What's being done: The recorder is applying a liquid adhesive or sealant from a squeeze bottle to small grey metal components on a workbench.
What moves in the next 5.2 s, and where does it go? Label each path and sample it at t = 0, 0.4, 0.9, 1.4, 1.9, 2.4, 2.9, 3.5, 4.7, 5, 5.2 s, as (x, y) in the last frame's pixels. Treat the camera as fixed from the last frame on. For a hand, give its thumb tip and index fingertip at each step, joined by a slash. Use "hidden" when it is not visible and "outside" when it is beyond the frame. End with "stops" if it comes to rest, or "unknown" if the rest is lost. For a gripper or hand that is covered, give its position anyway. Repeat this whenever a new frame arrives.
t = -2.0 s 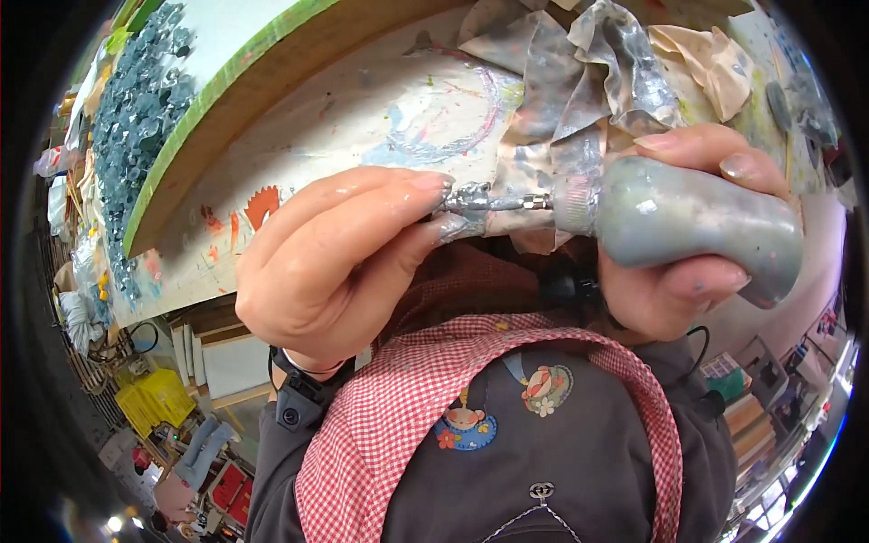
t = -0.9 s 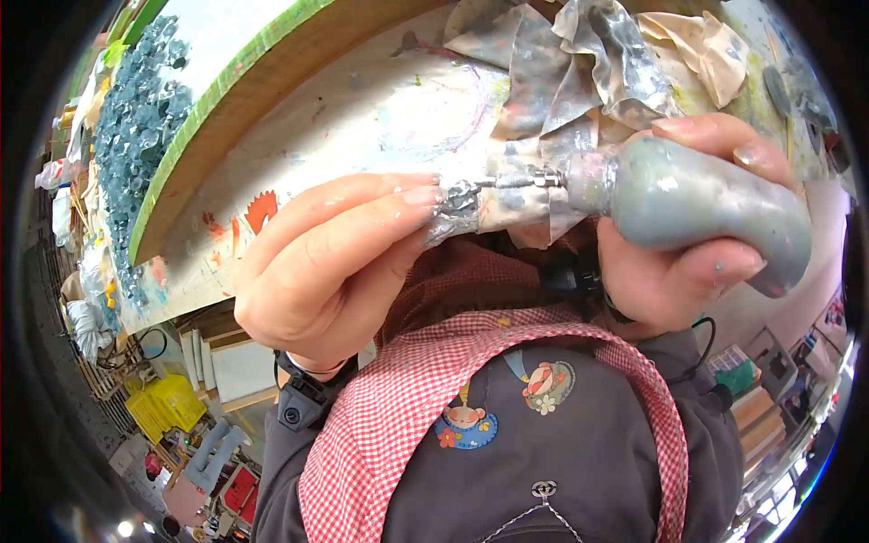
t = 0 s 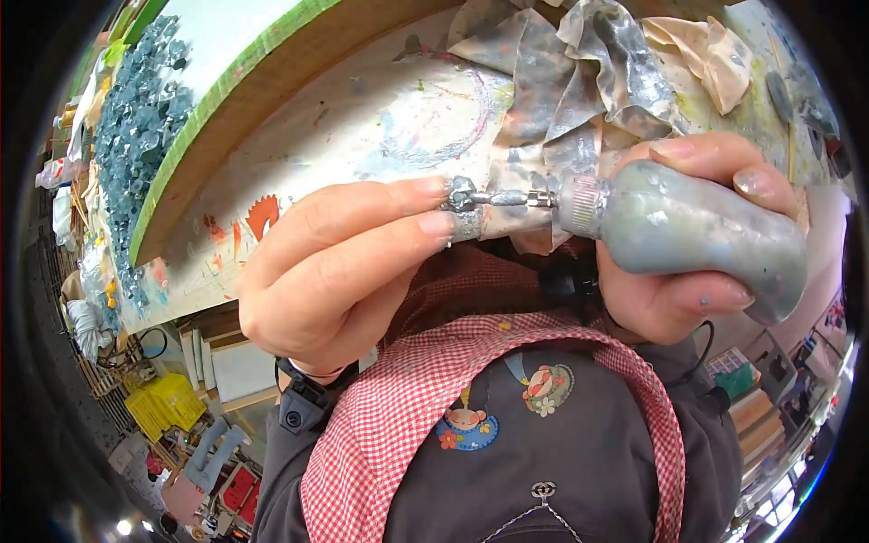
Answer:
grey squeeze bottle with metal nozzle: (686, 227) (705, 228) (682, 238) (685, 218) (690, 232) (715, 232) (709, 229) (689, 190) (690, 225) (698, 224) (685, 217)
small grey metal component: (460, 195) (454, 206) (447, 206) (450, 208) (463, 200) (458, 214) (460, 196) (470, 198) stops
left hand: (423, 234)/(434, 213) (405, 226)/(402, 201) (403, 220)/(387, 196) (411, 228)/(396, 215) (414, 221)/(416, 202) (405, 225)/(401, 192) (410, 217)/(403, 175) (404, 206)/(419, 180) (419, 227)/(429, 199) (424, 229)/(435, 199) (427, 237)/(441, 205)
right hand: (745, 300)/(738, 125) (748, 305)/(755, 140) (749, 305)/(742, 135) (755, 298)/(741, 125) (757, 304)/(746, 129) (760, 309)/(767, 145) (751, 314)/(768, 157) (743, 311)/(737, 132) (744, 313)/(734, 138) (746, 320)/(738, 145) (744, 321)/(736, 145)

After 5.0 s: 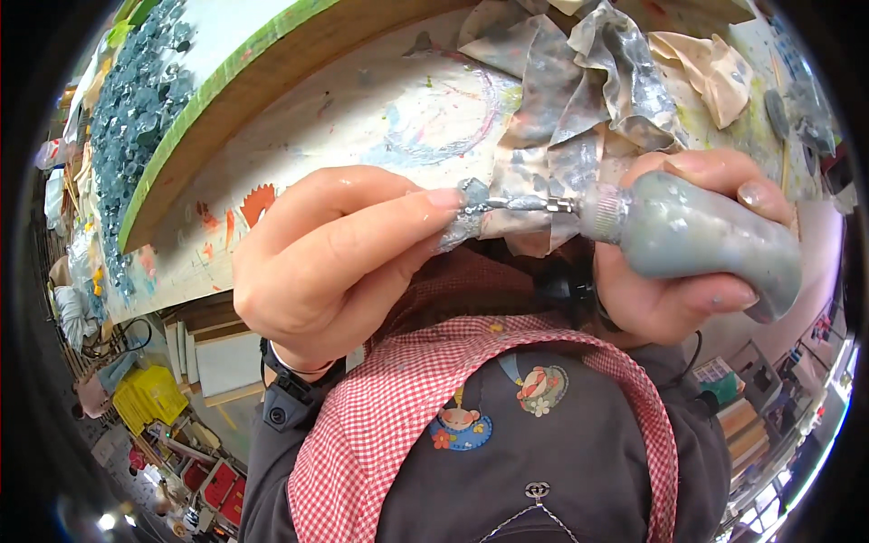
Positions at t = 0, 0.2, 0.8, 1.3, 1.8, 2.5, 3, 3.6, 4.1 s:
grey squeeze bottle with metal nozzle: (695, 231) (684, 223) (687, 229) (679, 227) (676, 229) (679, 217) (705, 222) (706, 236) (688, 201)
small grey metal component: (471, 197) (473, 197) (469, 195) (465, 199) (465, 198) (465, 194) (461, 201) (453, 179) (456, 183)
left hand: (423, 226)/(439, 195) (426, 234)/(445, 200) (428, 231)/(440, 197) (422, 227)/(436, 187) (415, 199)/(420, 176) (408, 206)/(414, 180) (415, 204)/(408, 169) (407, 209)/(397, 172) (408, 210)/(405, 171)
right hand: (740, 323)/(737, 157) (738, 324)/(735, 157) (740, 333)/(739, 164) (738, 338)/(741, 168) (738, 340)/(734, 159) (726, 324)/(727, 150) (743, 311)/(760, 156) (741, 344)/(740, 160) (710, 350)/(720, 128)

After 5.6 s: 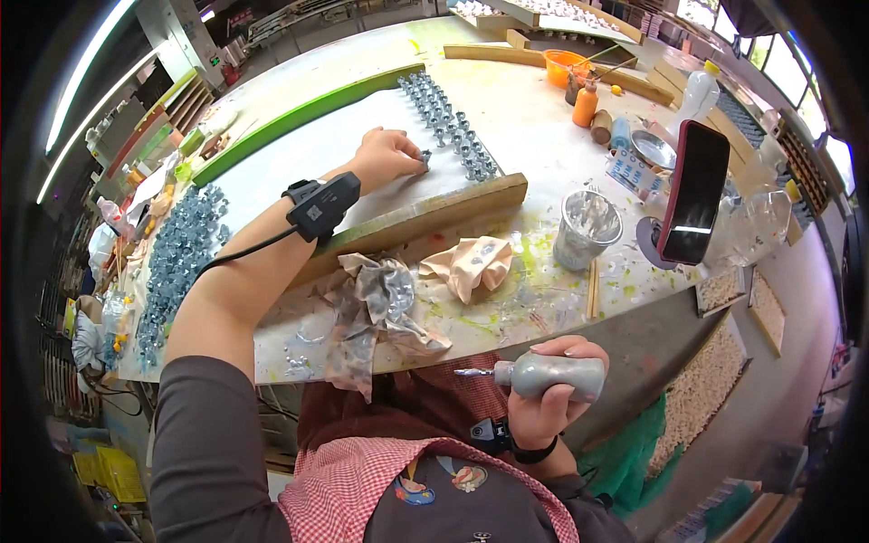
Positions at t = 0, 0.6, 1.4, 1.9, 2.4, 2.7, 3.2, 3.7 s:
grey squeeze bottle with metal nozzle: (551, 376) (555, 375) (519, 365) (456, 372) (430, 369) (411, 365) (382, 355) (378, 353)
small grey metal component: hidden hidden hidden hidden (246, 268) (309, 365) (326, 360) (327, 358)
left hand: (419, 169)/(412, 162) (442, 154)/(437, 149) (223, 224)/(224, 223) (232, 239)/(236, 230) (242, 270)/(248, 256) (307, 363)/(307, 350) stops
right hand: (573, 395)/(573, 347) (579, 392)/(577, 345) (539, 374)/(542, 329) (462, 392)/(481, 337) (435, 390)/(454, 332) (410, 391)/(444, 322) (378, 382)/(409, 312) (379, 390)/(399, 316)

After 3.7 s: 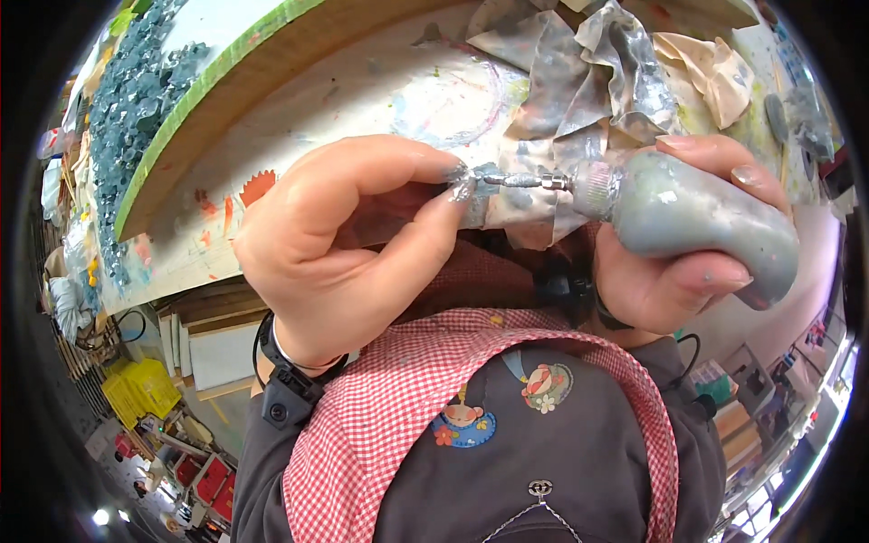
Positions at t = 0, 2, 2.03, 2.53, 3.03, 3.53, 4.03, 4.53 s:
grey squeeze bottle with metal nozzle: (690, 210) (682, 214) (682, 216) (683, 225) (701, 234) (687, 225) (696, 221) (697, 199)
left hand: (429, 198)/(424, 165) (438, 208)/(443, 189) (438, 208)/(443, 189) (432, 204)/(440, 188) (425, 204)/(422, 180) (433, 211)/(424, 183) (435, 213)/(427, 184) (441, 213)/(428, 183)
right hand: (738, 320)/(741, 149) (737, 316)/(754, 172) (738, 318)/(756, 172) (726, 338)/(771, 215) (735, 323)/(759, 183) (741, 337)/(777, 197) (759, 319)/(764, 175) (745, 329)/(762, 182)

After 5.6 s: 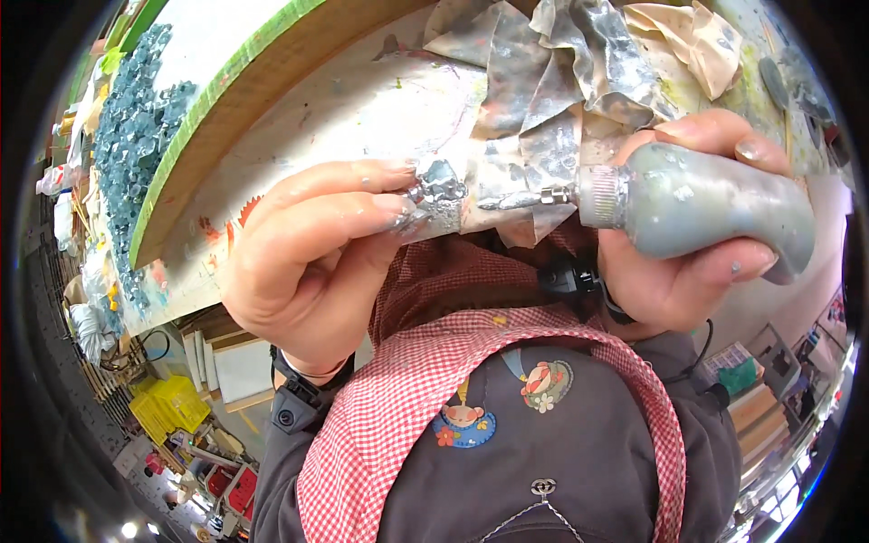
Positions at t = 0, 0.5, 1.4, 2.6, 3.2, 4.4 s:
grey squeeze bottle with metal nozzle: (703, 197) (680, 172) (709, 211) (671, 181) (679, 207) (672, 219)
small grey metal component: (436, 187) (439, 188) (432, 160) (446, 182) stops
left hand: (400, 218)/(383, 206) (405, 221)/(394, 206) (397, 208)/(385, 167) (400, 183)/(397, 158) (400, 212)/(395, 182) (397, 221)/(402, 197)
right hand: (760, 272)/(730, 95) (753, 282)/(724, 101) (748, 334)/(758, 150) (722, 265)/(718, 103) (739, 296)/(742, 130) (747, 311)/(743, 138)

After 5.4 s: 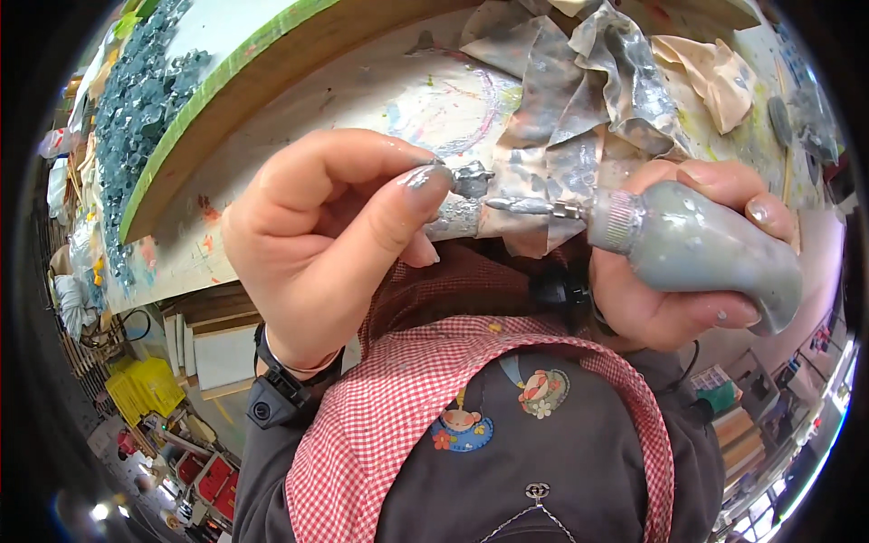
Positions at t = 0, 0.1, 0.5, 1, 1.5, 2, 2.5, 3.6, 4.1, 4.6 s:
grey squeeze bottle with metal nozzle: (701, 244) (692, 236) (676, 229) (683, 222) (699, 232) (709, 235) (703, 211) (779, 311) (775, 296) (777, 297)
small grey metal component: (470, 179) (472, 177) (473, 178) (473, 179) (469, 187) (466, 170) (470, 178) outside outside outside
right hand: (747, 349)/(772, 198) (744, 353)/(769, 194) (744, 336)/(757, 172) (747, 329)/(755, 162) (742, 322)/(752, 158) (754, 325)/(761, 161) (747, 314)/(751, 150) (788, 349)/(790, 275) (790, 328)/(784, 258) (792, 328)/(783, 254)

